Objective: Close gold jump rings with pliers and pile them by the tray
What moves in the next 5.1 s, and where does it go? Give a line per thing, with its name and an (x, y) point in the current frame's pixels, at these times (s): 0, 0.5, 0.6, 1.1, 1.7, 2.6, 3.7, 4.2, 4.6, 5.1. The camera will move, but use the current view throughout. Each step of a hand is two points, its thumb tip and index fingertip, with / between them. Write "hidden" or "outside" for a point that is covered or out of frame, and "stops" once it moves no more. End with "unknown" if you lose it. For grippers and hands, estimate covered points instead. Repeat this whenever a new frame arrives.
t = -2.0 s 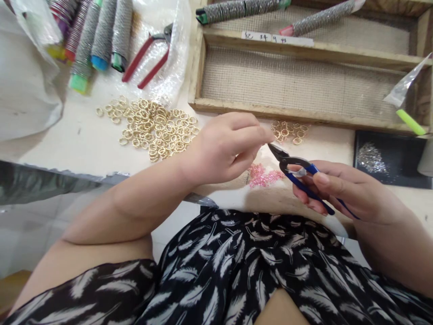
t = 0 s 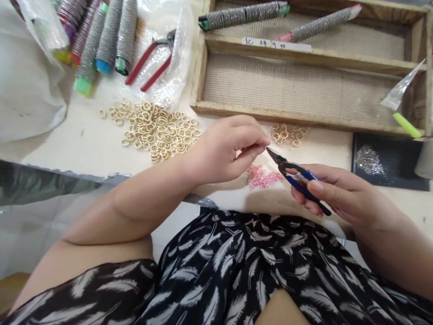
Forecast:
blue-handled pliers: (295, 175) (292, 177) (291, 177) (295, 175) (294, 174) (291, 172) (287, 164) (284, 173) (285, 173) (289, 170)
gold oval ring with pink bead: (261, 147) (261, 147) (261, 147) (263, 141) (268, 143) (268, 144) (270, 129) (256, 139) (260, 148) (262, 144)
left hand: (263, 147)/(269, 152) (258, 147)/(261, 153) (258, 147)/(260, 153) (258, 149)/(272, 139) (263, 147)/(258, 155) (260, 148)/(256, 152) (260, 135)/(258, 144) (254, 148)/(269, 144) (261, 152)/(263, 151) (263, 144)/(265, 147)
right hand: (301, 185)/(296, 195) (295, 187)/(296, 200) (293, 189)/(295, 200) (300, 184)/(296, 196) (298, 185)/(297, 198) (293, 183)/(295, 194) (286, 174)/(288, 187) (283, 183)/(285, 195) (285, 185)/(293, 199) (287, 185)/(275, 174)

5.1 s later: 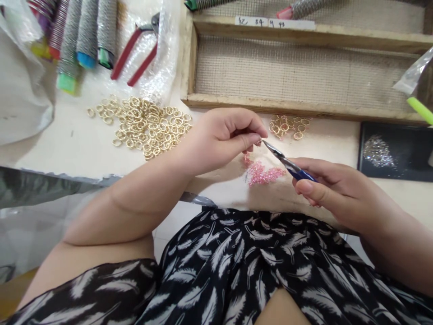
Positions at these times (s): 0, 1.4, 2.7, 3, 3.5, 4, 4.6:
gold oval ring with pink bead: (260, 138) (263, 133) (261, 128) (256, 130) (259, 138) (259, 136) (257, 146)
left hand: (261, 138)/(264, 142) (259, 146)/(256, 146) (258, 134)/(252, 140) (259, 141)/(265, 133) (260, 138)/(262, 139) (261, 140)/(264, 140) (255, 142)/(257, 152)
right hand: (288, 183)/(275, 171) (290, 178)/(298, 196) (293, 175)/(297, 191) (292, 179)/(298, 195) (290, 182)/(275, 171) (290, 182)/(273, 167) (288, 186)/(271, 170)

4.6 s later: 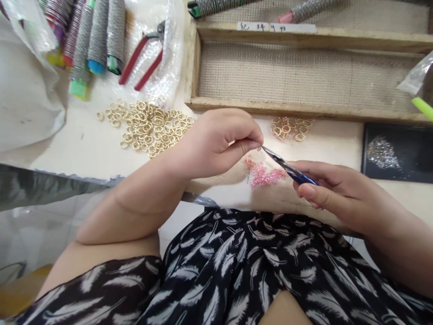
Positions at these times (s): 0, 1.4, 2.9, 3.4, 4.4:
gold oval ring with pink bead: (259, 147) (260, 138) (259, 134) (257, 135) (261, 132)
left hand: (257, 143)/(259, 154) (252, 135)/(253, 135) (264, 150)/(256, 151) stops
right hand: (290, 187)/(273, 171) (296, 185)/(284, 180) (292, 180)/(278, 177) (289, 186)/(275, 163) (295, 181)/(285, 184)

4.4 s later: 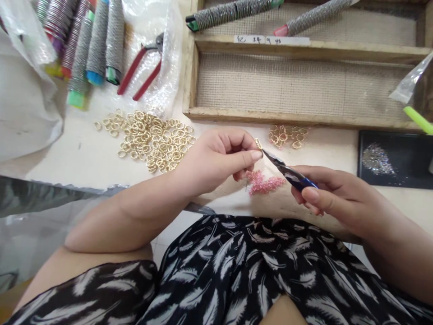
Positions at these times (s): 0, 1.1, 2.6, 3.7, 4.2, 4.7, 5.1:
blue-handled pliers: (288, 173) (288, 176) (289, 176) (310, 169) (302, 184) (299, 182) (298, 181)
gold oval ring with pink bead: (258, 144) (258, 151) (257, 146) (265, 136) stops
left hand: (260, 159)/(253, 164) (253, 150)/(259, 153) (259, 159)/(254, 172) (247, 139)/(256, 134) (241, 162)/(240, 167) (246, 162)/(243, 166) (245, 162)/(243, 165)
right hand: (292, 193)/(283, 194) (287, 199)/(270, 184) (287, 197)/(275, 171) (311, 190)/(292, 170) (304, 203)/(290, 177) (300, 203)/(287, 176) (299, 200)/(287, 174)

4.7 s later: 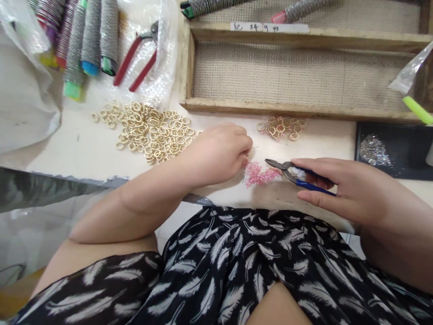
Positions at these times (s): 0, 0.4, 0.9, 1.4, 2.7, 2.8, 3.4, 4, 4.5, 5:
blue-handled pliers: (295, 173) (294, 172) (294, 172) (295, 172) (299, 164) (297, 163) (291, 168) stops
left hand: (243, 153)/(241, 158) (242, 154)/(241, 157) (247, 151)/(245, 157) (249, 158)/(249, 163) (251, 132)/(260, 134) (251, 133)/(260, 135) (260, 142)/(259, 144) (261, 140)/(259, 142) (263, 141)/(260, 142) (257, 136)/(256, 138)
right hand: (296, 193)/(284, 167) (294, 190)/(284, 166) (294, 191)/(282, 166) (294, 191)/(284, 164) (295, 185)/(283, 153) (293, 183)/(282, 153) (300, 184)/(288, 185) (296, 186)/(281, 175) (298, 186)/(286, 183) (289, 188)/(276, 160)

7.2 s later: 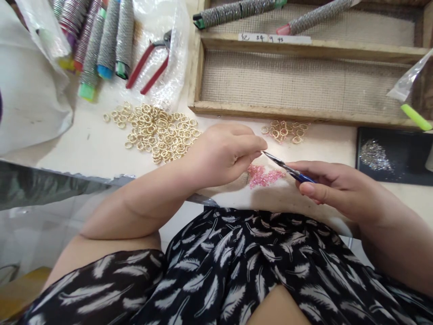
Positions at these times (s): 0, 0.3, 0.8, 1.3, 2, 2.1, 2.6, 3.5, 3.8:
blue-handled pliers: (292, 172) (290, 174) (287, 182) (288, 184) (288, 182) (288, 179) (293, 175) stops
gold oval ring: (260, 151) (260, 155) (256, 166) (254, 169) (254, 165) (253, 157) (256, 152) (260, 159) (260, 160)
small pink bead on a pin: (262, 151) (261, 155) (258, 167) (256, 170) (257, 168) (258, 165) (262, 156) (262, 160) (261, 161)
left hand: (258, 150)/(263, 154) (257, 153)/(257, 161) (251, 164)/(248, 175) (250, 167)/(253, 176) (248, 161)/(248, 168) (247, 154)/(245, 164) (252, 148)/(259, 154) (257, 155)/(256, 167) (255, 155)/(255, 168)
right hand: (292, 186)/(277, 170) (289, 191)/(274, 173) (287, 199)/(270, 178) (290, 203)/(270, 181) (290, 199)/(272, 180) (291, 196)/(274, 181) (296, 187)/(280, 181) stops

